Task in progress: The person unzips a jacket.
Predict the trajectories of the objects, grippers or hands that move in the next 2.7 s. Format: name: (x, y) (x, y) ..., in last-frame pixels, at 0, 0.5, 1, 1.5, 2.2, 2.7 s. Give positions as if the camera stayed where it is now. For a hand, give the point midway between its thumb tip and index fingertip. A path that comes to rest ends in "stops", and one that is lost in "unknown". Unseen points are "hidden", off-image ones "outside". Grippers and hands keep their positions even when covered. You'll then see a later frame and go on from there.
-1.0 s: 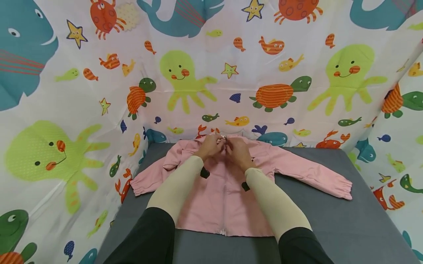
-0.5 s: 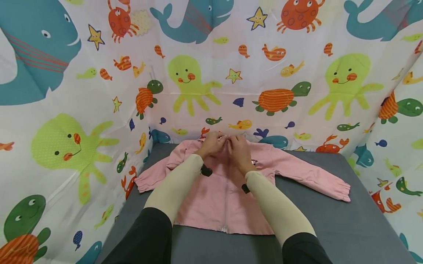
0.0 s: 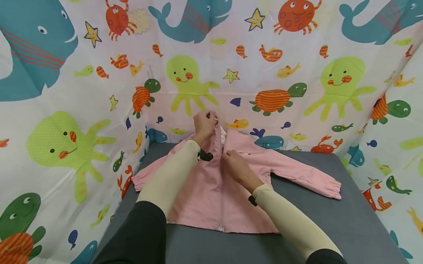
pink zip-up jacket: (222, 180) (221, 168) (220, 170) stops
left hand: (216, 114) (205, 94) (207, 104) (200, 113) (205, 147) (213, 190)
right hand: (224, 159) (219, 212) (220, 225) (221, 197) (228, 178) (230, 183)

